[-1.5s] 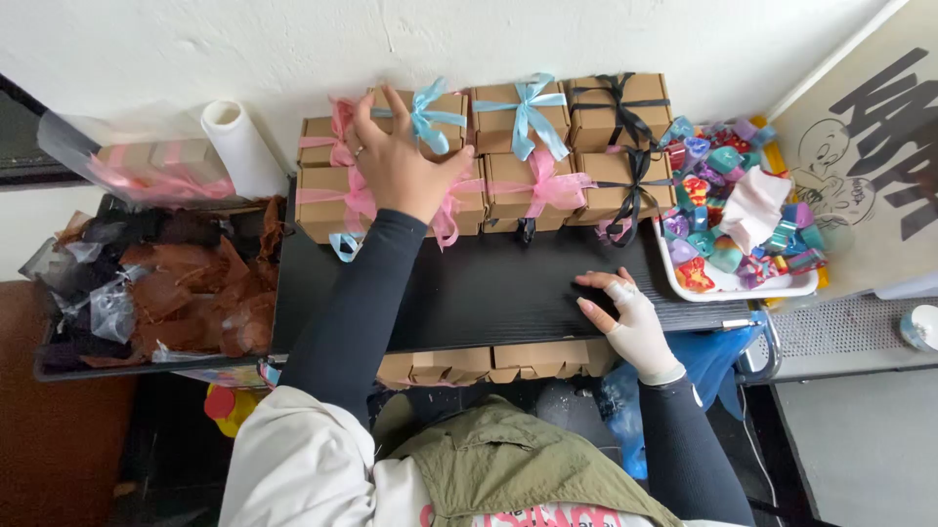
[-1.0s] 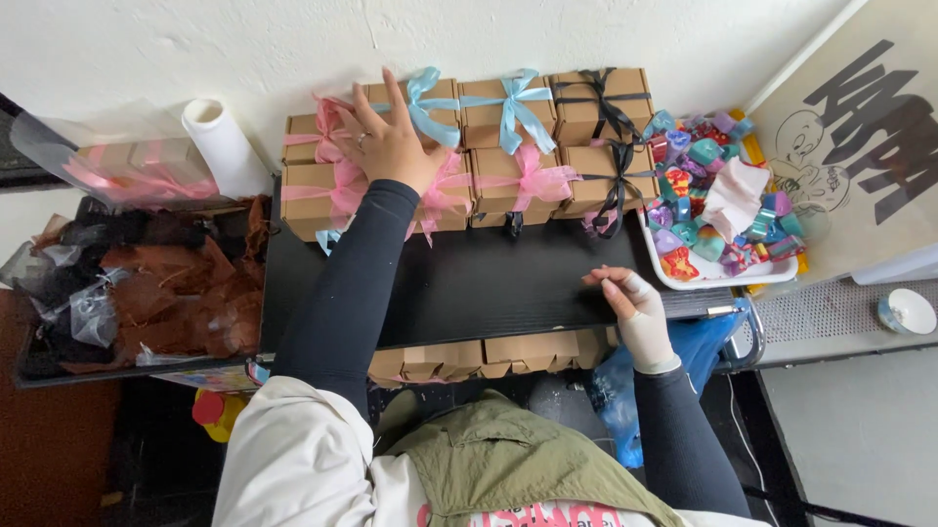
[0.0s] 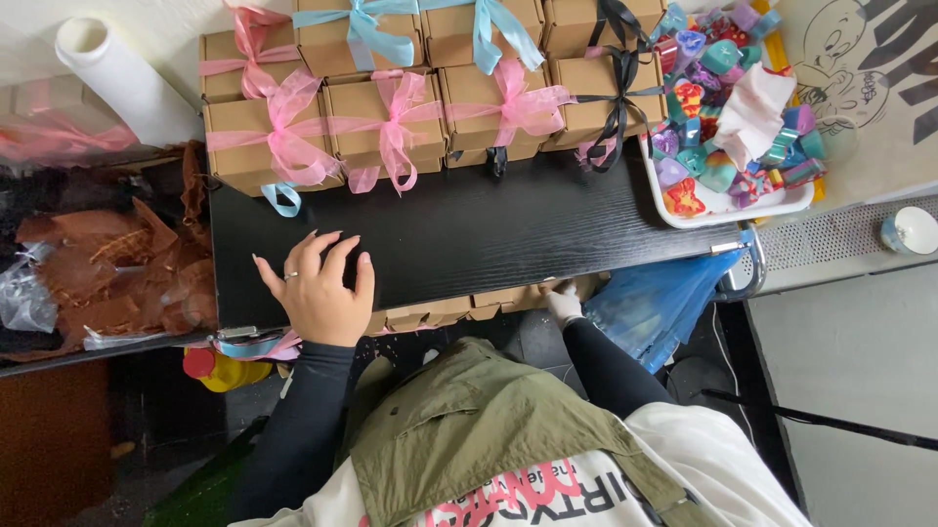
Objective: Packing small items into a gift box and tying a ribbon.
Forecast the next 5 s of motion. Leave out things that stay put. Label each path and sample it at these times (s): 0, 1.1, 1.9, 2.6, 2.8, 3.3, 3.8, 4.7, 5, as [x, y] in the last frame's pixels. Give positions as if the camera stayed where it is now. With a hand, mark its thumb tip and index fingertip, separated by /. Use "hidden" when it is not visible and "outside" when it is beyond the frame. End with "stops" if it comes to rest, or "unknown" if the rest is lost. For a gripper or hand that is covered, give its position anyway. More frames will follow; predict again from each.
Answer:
gift box with light blue ribbon: [359, 32] [359, 32] [352, 7] [376, 59] stops
open cardboard box: [564, 290] [544, 291] [579, 303] [580, 305] [591, 297] [555, 272] [439, 192] [449, 193] [449, 193]
blue plastic bag: [655, 307] [655, 307] [655, 307] [655, 307] [655, 307] [655, 307] [648, 308] [631, 300] [633, 296]
left hand: [363, 256]/[356, 245] [366, 249]/[357, 234] [364, 61]/[270, 1] [360, 86]/[269, 12] [496, 283]/[495, 272] [520, 317]/[512, 266] [439, 259]/[395, 197] [539, 334]/[538, 328] [538, 330]/[535, 325]
right hand: [540, 284]/[569, 274] [562, 292]/[551, 292] [615, 286]/[595, 279] [630, 287]/[607, 281] [660, 283]/[625, 289] [646, 296]/[572, 296] [656, 291]/[723, 291] [568, 298]/[556, 300] [550, 333]/[544, 299]

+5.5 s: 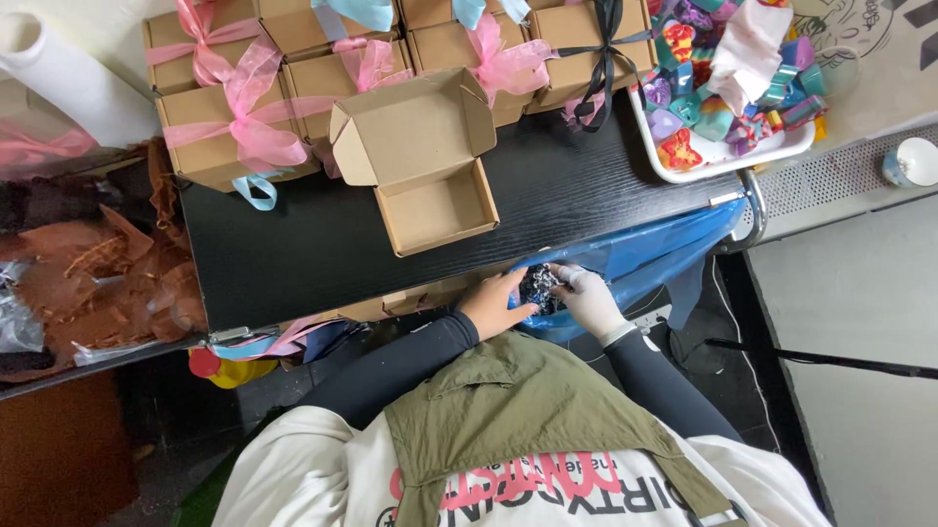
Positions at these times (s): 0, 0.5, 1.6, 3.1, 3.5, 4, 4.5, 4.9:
bunch of dark shredded paper: [539, 287] [542, 285] [578, 282] [563, 310] [503, 293] [486, 284] [467, 274] [446, 294]
left hand: [532, 307]/[527, 268] [528, 298]/[521, 286] [544, 300]/[542, 295] [537, 267]/[564, 284] [489, 238]/[518, 243] [492, 267]/[504, 219] [420, 226]/[463, 185] [419, 238]/[469, 213]
right hand: [552, 289]/[547, 264] [549, 291]/[544, 266] [569, 279]/[567, 275] [575, 286]/[574, 307] [491, 312]/[496, 271] [463, 346]/[430, 299] [441, 375]/[427, 328] [437, 307]/[419, 255]

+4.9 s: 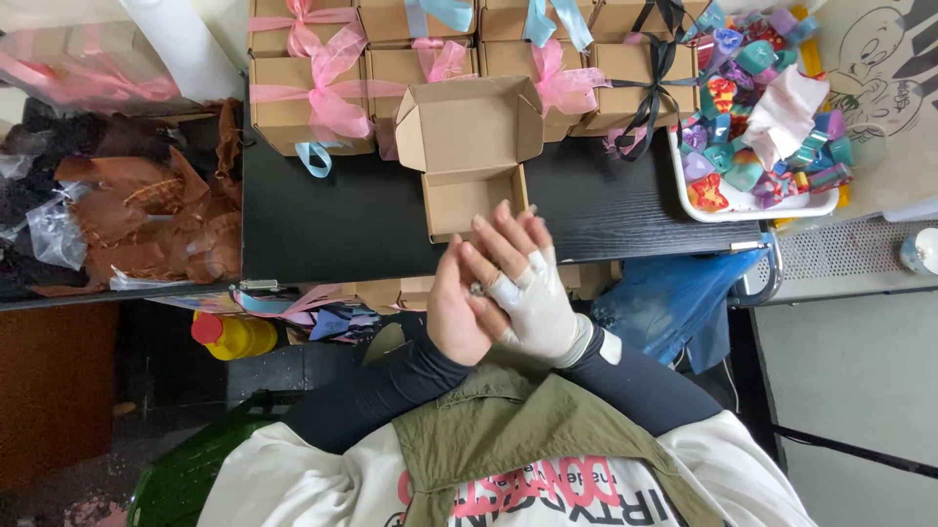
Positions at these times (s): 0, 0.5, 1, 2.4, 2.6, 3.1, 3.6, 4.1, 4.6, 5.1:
open cardboard box: [472, 168] [472, 168] [472, 168] [496, 206] [491, 205] [492, 205] [491, 209] [496, 213] [496, 214] [505, 221]
bunch of dark shredded paper: [481, 290] [465, 258] [448, 224] [499, 235] [495, 235] [495, 239] [495, 245] [499, 247] [499, 251] [503, 257]
left hand: [462, 234]/[511, 219] [490, 257]/[504, 223] [448, 194]/[450, 204] [483, 304]/[480, 256] [489, 290]/[479, 242] [492, 297]/[464, 264] [497, 295]/[476, 253] [483, 292]/[472, 255] [480, 300]/[457, 277] [487, 302]/[464, 278]
right hand: [472, 301]/[466, 247] [467, 304]/[472, 205] [525, 270]/[531, 232] [522, 278]/[532, 252] [509, 285]/[504, 248] [499, 299]/[514, 264] [503, 294]/[513, 250] [518, 275]/[540, 254] [524, 294]/[539, 264] [524, 300]/[548, 281]

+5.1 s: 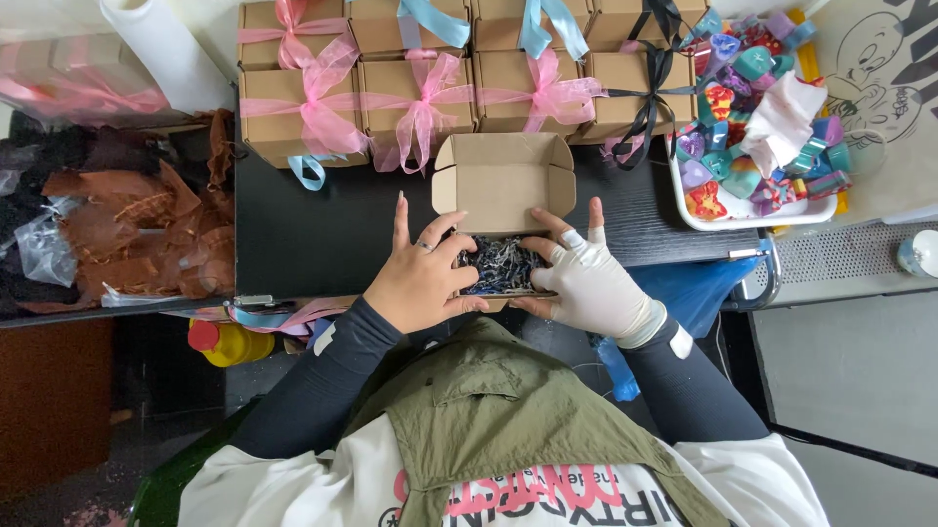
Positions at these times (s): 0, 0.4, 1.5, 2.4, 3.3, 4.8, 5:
open cardboard box: [503, 228] [505, 225] [515, 205] [515, 204] [513, 204] [501, 201] [501, 201]
bunch of dark shredded paper: [501, 265] [494, 260] [502, 235] stops
white wiping cloth: [783, 124] [783, 124] [799, 107] hidden hidden [540, 251] [539, 258]
left hand: [486, 310]/[462, 286] [482, 299]/[471, 267] [493, 287]/[473, 231] [494, 290]/[480, 235] [488, 284]/[478, 236] [520, 313]/[499, 232] [523, 314]/[487, 231]
right hand: [523, 307]/[547, 288] [501, 298]/[511, 265] [757, 145]/[783, 142] [761, 176]/[795, 153] [775, 171]/[805, 160] [540, 298]/[553, 249] [538, 306]/[549, 268]

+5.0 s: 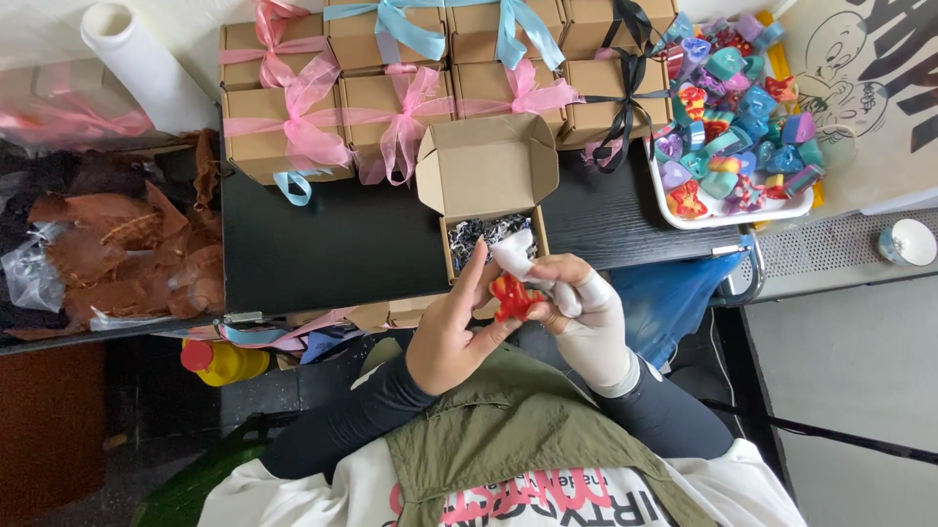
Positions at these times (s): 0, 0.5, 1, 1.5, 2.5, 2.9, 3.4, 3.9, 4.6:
white wiping cloth: [525, 263] [550, 277] [507, 329] [545, 287] [563, 276] [592, 276] [536, 279] [553, 279] [568, 271]
red and yellow angel-shaped figure: [511, 297] [520, 293] [509, 266] [507, 273] [524, 284] [522, 302] [526, 301] [526, 301] [508, 306]
left hand: [513, 318]/[475, 238] [520, 320]/[496, 240] [501, 285]/[501, 246] [516, 301]/[500, 270] [507, 300]/[510, 264] [493, 292]/[523, 273] [499, 283]/[496, 258] [533, 344]/[525, 261] [510, 332]/[489, 267]
right hand: [528, 311]/[538, 273] [533, 311]/[554, 287] [513, 345]/[530, 351] [529, 278]/[561, 288] [541, 285]/[554, 264] [581, 294]/[623, 273] [530, 324]/[554, 270] [516, 323]/[550, 293] [567, 306]/[597, 251]

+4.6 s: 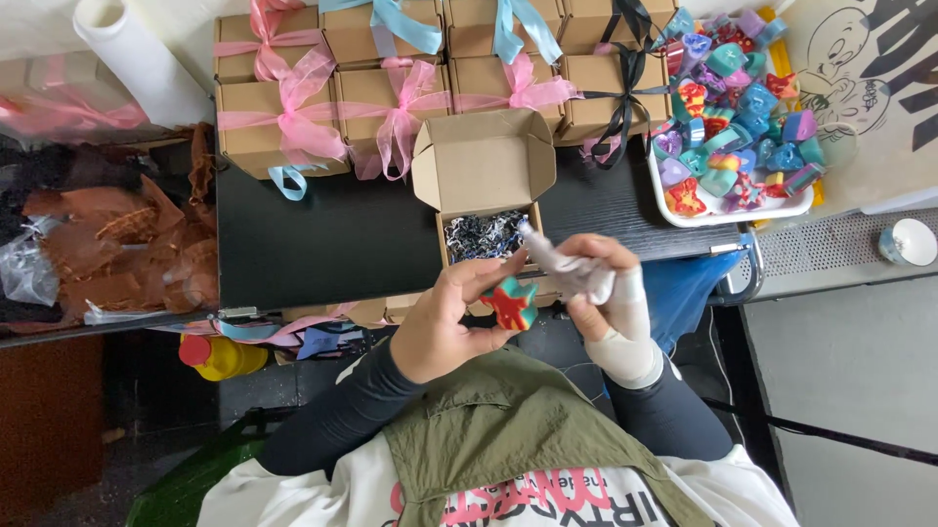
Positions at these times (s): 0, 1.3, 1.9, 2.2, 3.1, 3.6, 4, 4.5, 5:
white wiping cloth: [570, 268] [688, 276] hidden hidden [580, 302] [517, 279] [535, 285] [488, 312] [508, 283]
red and yellow angel-shaped figure: [510, 303] [394, 249] [379, 242] [370, 242] stops
purple and teal heart-shaped piece: hidden hidden hidden hidden [525, 286] [510, 295] [511, 305] [487, 272] [523, 292]
left hand: [512, 329]/[491, 264] [402, 271]/[377, 230] [384, 268]/[370, 228] [388, 268]/[359, 216] [513, 310]/[534, 241] [488, 287]/[484, 224] [493, 308]/[487, 228] [463, 277]/[474, 248] [514, 297]/[512, 273]
right hand: [569, 304]/[600, 248] [697, 230]/[692, 254] [720, 203]/[774, 175] [719, 197]/[741, 184] [535, 312]/[543, 313] [531, 302]/[526, 247] [526, 319]/[541, 280] [503, 324]/[506, 326] [560, 301]/[516, 246]

